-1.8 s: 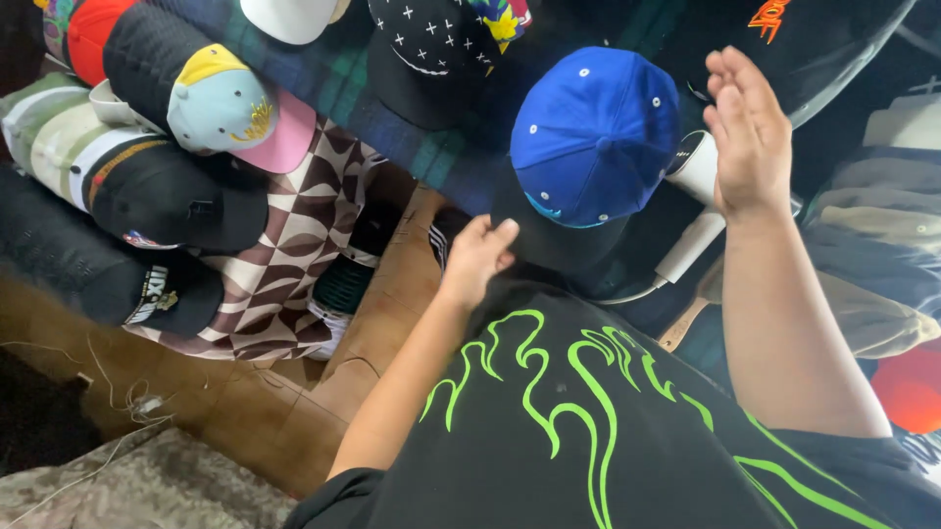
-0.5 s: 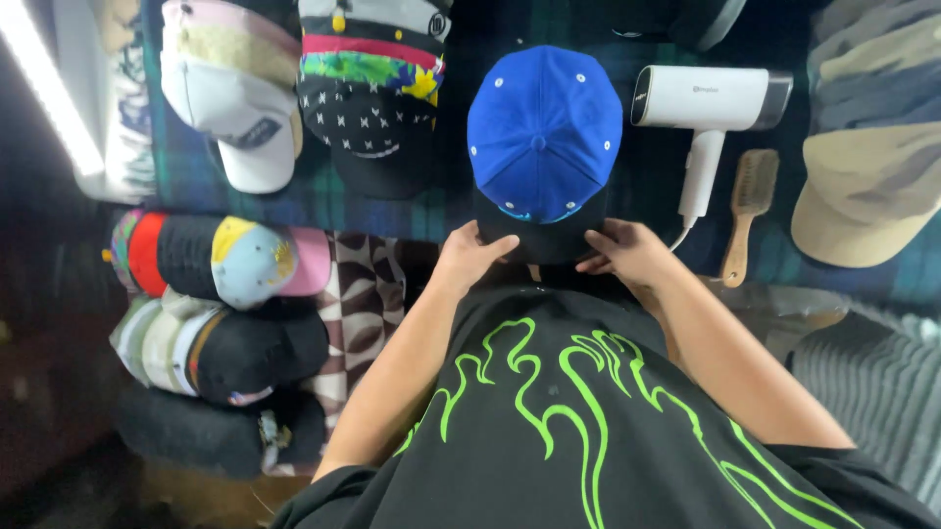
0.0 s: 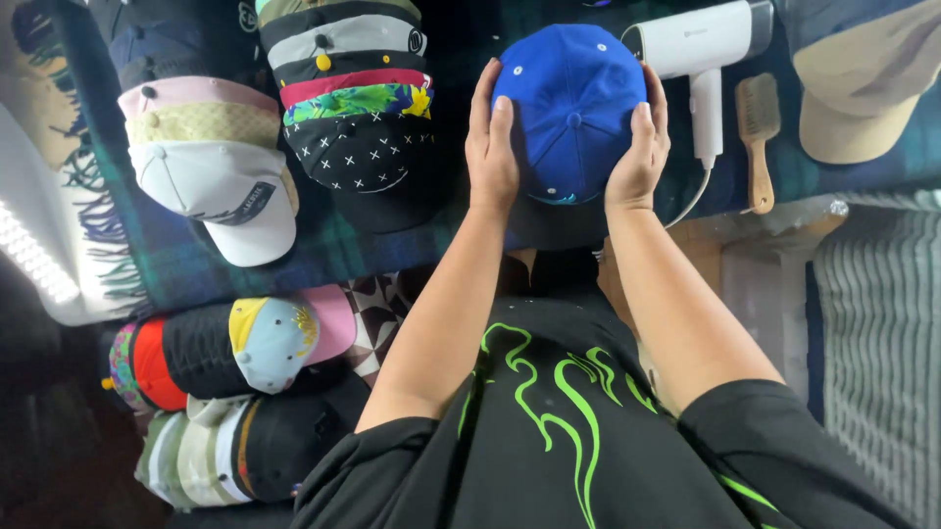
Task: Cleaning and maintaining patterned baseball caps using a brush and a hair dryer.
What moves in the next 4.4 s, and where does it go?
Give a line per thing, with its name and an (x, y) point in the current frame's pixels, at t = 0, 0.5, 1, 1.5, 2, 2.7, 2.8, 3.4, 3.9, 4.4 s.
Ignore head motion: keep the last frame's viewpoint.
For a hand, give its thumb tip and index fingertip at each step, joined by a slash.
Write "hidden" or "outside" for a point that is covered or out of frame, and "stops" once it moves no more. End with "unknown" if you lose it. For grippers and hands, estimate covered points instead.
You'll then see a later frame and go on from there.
wooden brush: (759, 135) (759, 135) (759, 135) (746, 129) (661, 132) outside (548, 109) outside (503, 193) outside
left hand: (500, 103)/(494, 67) (549, 47)/(561, 25) (480, 164)/(487, 150) (546, 220)/(525, 218) (551, 221)/(502, 223) (555, 226)/(501, 229) (554, 227)/(500, 229) (536, 238)/(524, 235) (525, 238)/(521, 240) (526, 236)/(520, 232)
right hand: (646, 108)/(644, 69) (593, 64)/(593, 31) (649, 195)/(658, 160) (748, 177)/(755, 145) (706, 192)/(706, 131) (657, 41)/(643, 4) (633, 77)/(626, 58) outside (548, 131)/(516, 146) outside

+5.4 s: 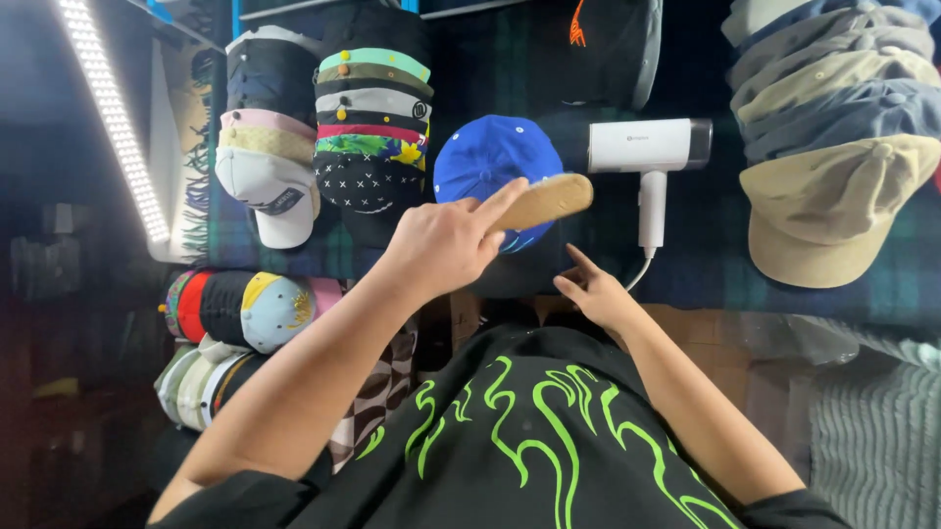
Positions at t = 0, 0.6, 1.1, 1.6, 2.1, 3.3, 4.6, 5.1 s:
wooden brush: (532, 207) (609, 233) (626, 191) (604, 160) (582, 127) hidden (427, 131) (416, 102)
left hand: (497, 235)/(521, 177) (552, 195)/(570, 193) (591, 171)/(586, 150) (563, 122)/(555, 107) (555, 124)/(556, 123) (492, 83)/(496, 76) (415, 185)/(409, 149) (398, 141)/(412, 132)
right hand: (556, 282)/(569, 247) (540, 278)/(552, 237) (540, 281)/(547, 241) (546, 281)/(551, 243) (546, 281)/(554, 244) (540, 280)/(545, 255) (497, 142)/(489, 105) (541, 183)/(543, 154)

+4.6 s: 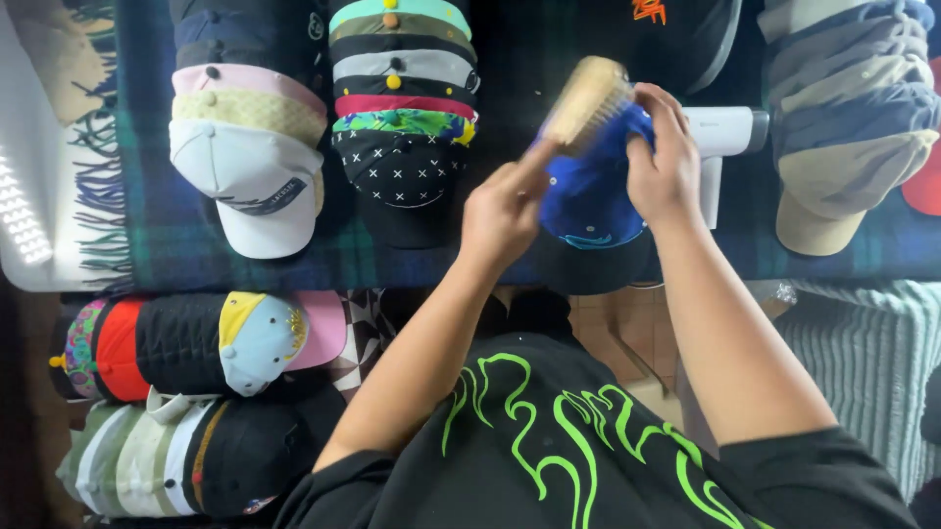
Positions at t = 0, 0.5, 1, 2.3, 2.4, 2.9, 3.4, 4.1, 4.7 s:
wooden brush: (573, 118) (583, 83) (594, 57) (565, 113) (597, 172) (550, 104) (541, 116) (576, 271) (525, 207)
left hand: (540, 180)/(551, 139) (549, 130)/(562, 119) (540, 87)/(579, 59) (518, 158)/(521, 155) (551, 204)/(546, 210) (519, 81)/(552, 93) (515, 156)/(515, 131) (607, 318)/(571, 287) (554, 240)/(519, 217)
right hand: (635, 132)/(637, 91) (675, 177)/(674, 145) (623, 233)/(662, 204) (616, 226)/(667, 196) (611, 229)/(663, 195) (623, 230)/(660, 196) (641, 179)/(685, 122) (579, 161)/(551, 136) (582, 152)/(556, 134)

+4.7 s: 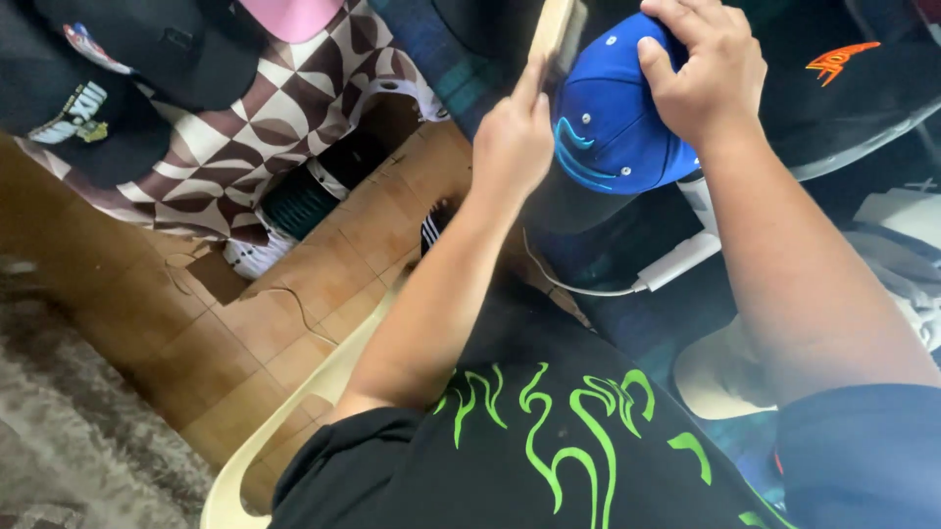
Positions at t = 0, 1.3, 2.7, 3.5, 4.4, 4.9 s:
wooden brush: (553, 40) (550, 252) (608, 117) (542, 200) (659, 241) (459, 155)
left hand: (539, 99)/(538, 50) (542, 315)/(563, 288) (578, 191)/(579, 138) (496, 223)/(540, 206) (604, 258)/(651, 245) (443, 215)/(444, 212)
right hand: (648, 42)/(649, 4) (645, 35)/outside (690, 11)/outside (682, 14)/outside (670, 19)/outside (582, 67)/(588, 17)

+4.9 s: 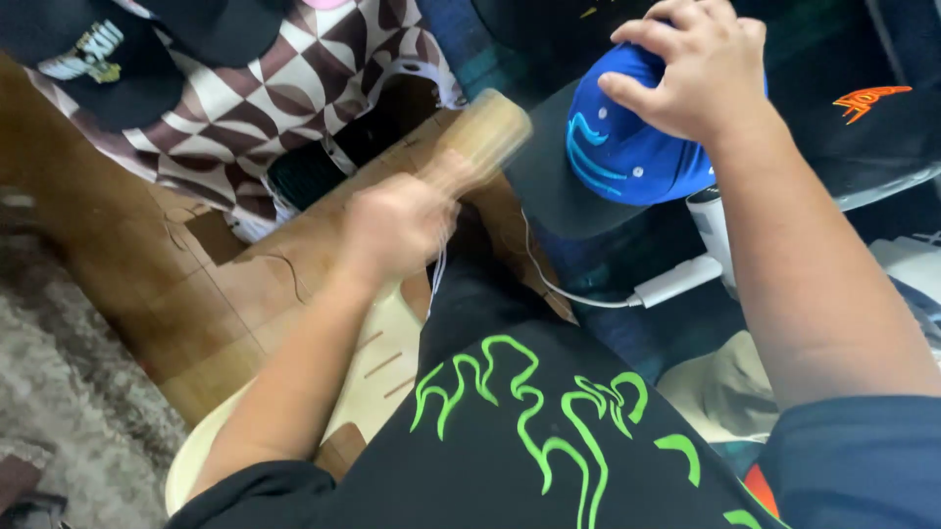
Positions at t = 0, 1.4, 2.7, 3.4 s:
wooden brush: (470, 151) (515, 196) (441, 105) (666, 96)
left hand: (447, 210)/(448, 206) (494, 247)/(504, 203) (437, 151)/(438, 117) (596, 158)/(610, 143)
right hand: (606, 78)/(619, 29) (622, 68)/(632, 31) (628, 63)/(639, 22) (697, 125)/(749, 78)

